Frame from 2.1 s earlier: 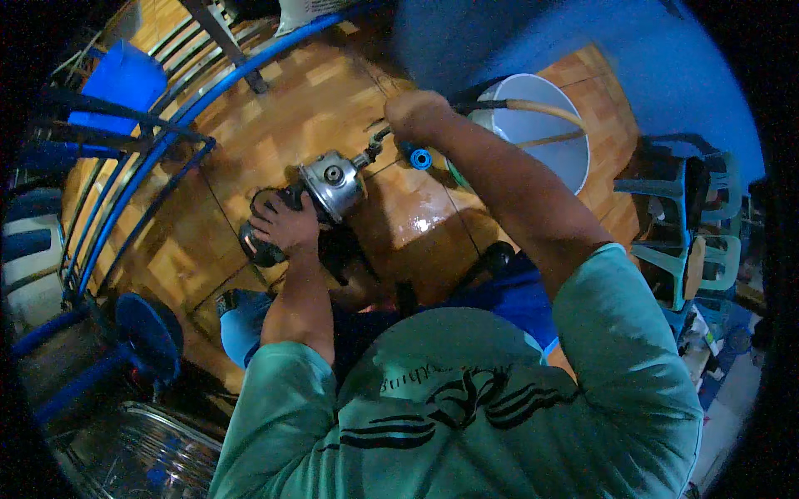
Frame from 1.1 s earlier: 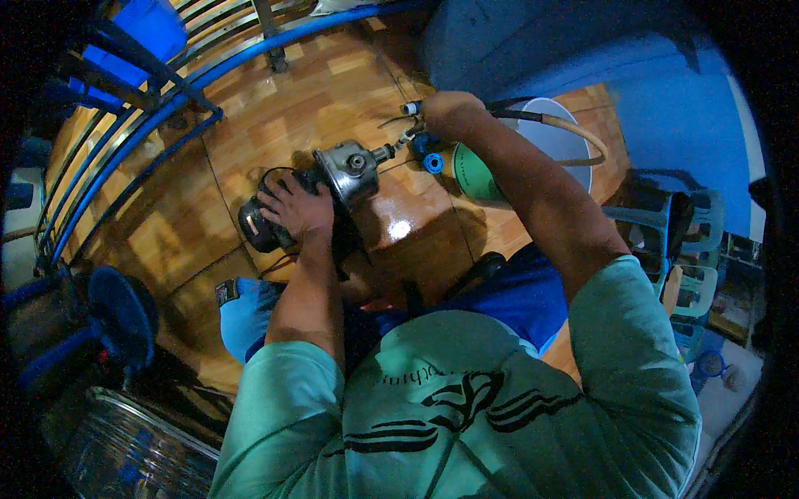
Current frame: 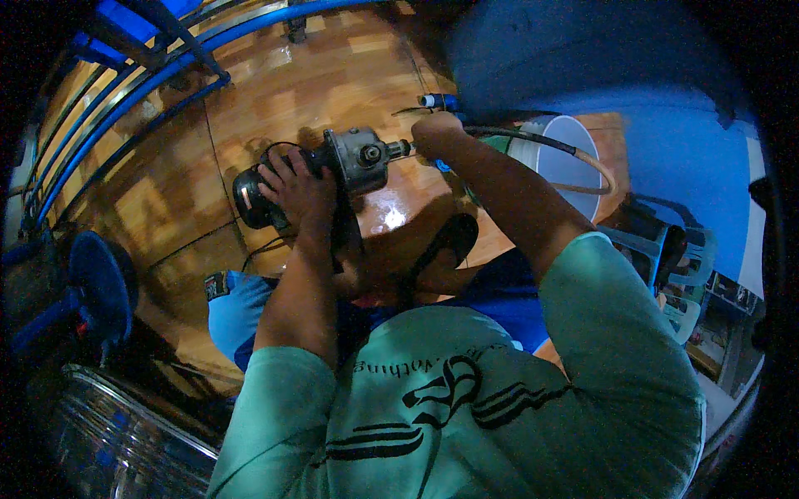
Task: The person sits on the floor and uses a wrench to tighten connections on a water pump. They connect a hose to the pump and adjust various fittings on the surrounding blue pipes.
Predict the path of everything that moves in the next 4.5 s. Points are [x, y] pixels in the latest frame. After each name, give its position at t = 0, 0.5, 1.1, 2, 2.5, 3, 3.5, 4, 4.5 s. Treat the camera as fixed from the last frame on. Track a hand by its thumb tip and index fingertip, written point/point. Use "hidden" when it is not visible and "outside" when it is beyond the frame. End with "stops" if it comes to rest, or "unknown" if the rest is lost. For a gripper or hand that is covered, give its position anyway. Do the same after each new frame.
black and tan hose with metal fitting: [569, 148] [570, 159] [577, 155] [573, 152] [575, 154] [585, 162] [578, 156] stops

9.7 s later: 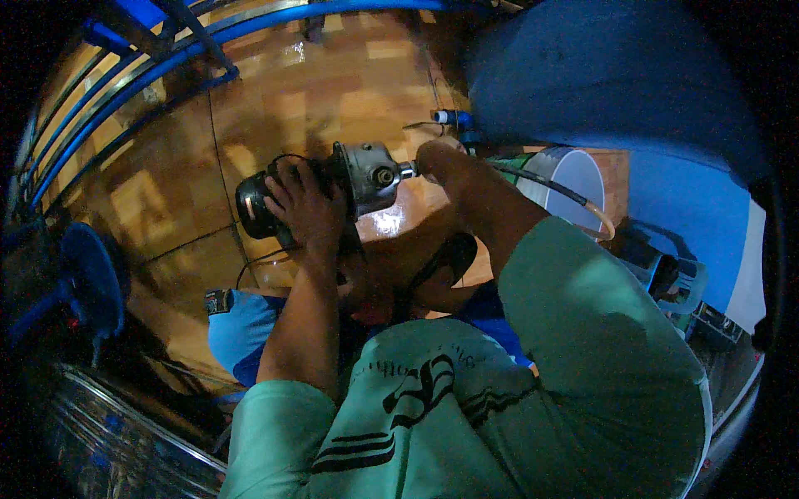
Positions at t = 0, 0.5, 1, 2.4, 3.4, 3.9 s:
black and tan hose with metal fitting: [582, 201] [540, 195] [589, 208] stops
metal adjustable wrench: hidden hidden hidden [460, 237] [440, 214] [450, 214]
left hand: [331, 184]/[299, 159] [332, 196]/[297, 174] [328, 152]/[279, 142] [327, 176]/[293, 156] [326, 182]/[293, 160] [327, 182]/[293, 158]
right hand: [434, 177]/[437, 171] [402, 200]/[404, 181] unknown

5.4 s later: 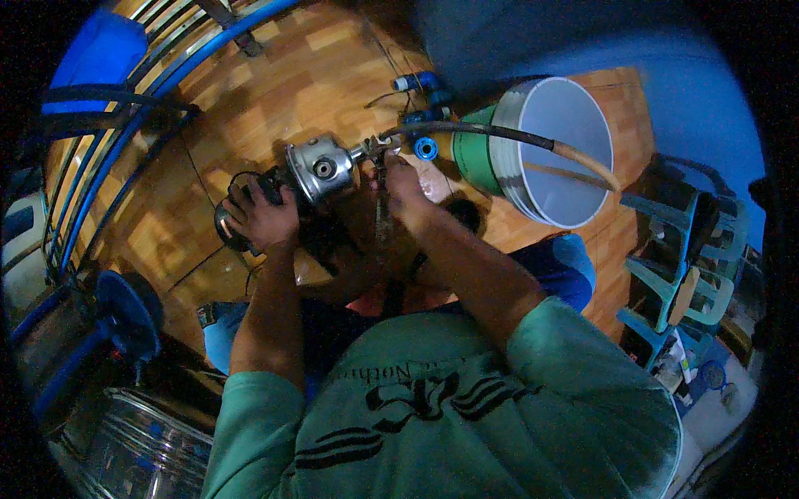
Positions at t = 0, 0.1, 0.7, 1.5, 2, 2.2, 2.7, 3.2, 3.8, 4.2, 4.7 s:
metal adjustable wrench: [381, 195] [405, 193] [408, 168] [420, 149] [409, 188] [411, 189] [445, 234] [422, 204] outside hidden hidden
left hand: [282, 189]/[250, 178] [283, 189]/[250, 178] [282, 189]/[250, 177] [283, 188]/[249, 175] [282, 189]/[250, 176] [282, 188]/[248, 175] [291, 177]/[244, 168] [173, 155]/[129, 129] unknown
right hand: [385, 152]/[373, 162] [395, 154]/[387, 167] [394, 144]/[390, 159] [401, 139]/[401, 152] [394, 146]/[389, 162] [393, 150]/[389, 165] [432, 192]/[419, 199] [399, 166]/[379, 154] outside unknown

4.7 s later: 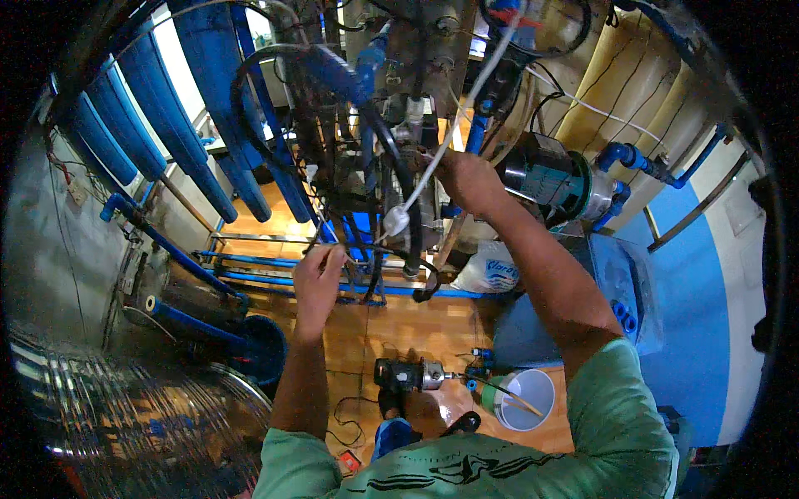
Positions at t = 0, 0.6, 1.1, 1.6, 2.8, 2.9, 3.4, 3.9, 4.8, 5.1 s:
metal adjustable wrench: [441, 168] [421, 160] hidden hidden hidden hidden [413, 160] [414, 156] [425, 159] [423, 163]
left hand: [344, 252]/[341, 256] [388, 189]/[377, 165] [408, 231]/[390, 201] outside unknown
right hand: [440, 173]/[440, 160] [421, 169]/[417, 154] [444, 155]/[442, 142] [438, 134]/[434, 123] [411, 154]/[407, 142] [394, 159]/[395, 148] [411, 164]/[414, 155] [415, 170]/[411, 152] [431, 169]/[432, 158] [420, 171]/[419, 164]

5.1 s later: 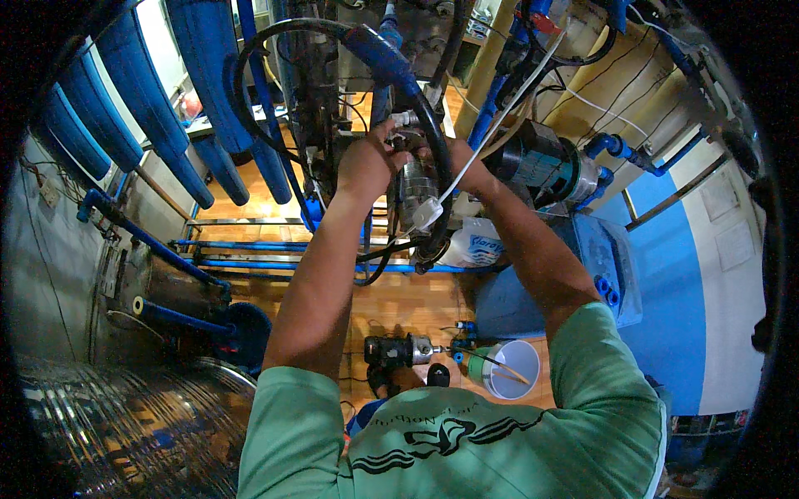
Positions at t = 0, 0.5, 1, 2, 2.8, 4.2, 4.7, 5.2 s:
black and tan hose with metal fitting: [502, 364] [502, 364] [502, 364] [502, 364] [502, 364] [516, 372] stops
metal adjustable wrench: [428, 146] [419, 129] [438, 141] [433, 144] [493, 213] hidden hidden hidden
left hand: [408, 158]/[392, 125] [405, 158]/[392, 123] [410, 158]/[394, 122] [411, 164]/[393, 127] [415, 141]/[384, 141] [375, 121]/[376, 134] [379, 119]/[396, 142] [386, 119]/[398, 136]
right hand: [425, 154]/[423, 147] [421, 142]/[415, 130] [435, 157]/[432, 147] [431, 161]/[425, 150] [499, 229]/[497, 216] [511, 378]/[511, 378] [515, 379]/[513, 379] [515, 385]/[511, 378]

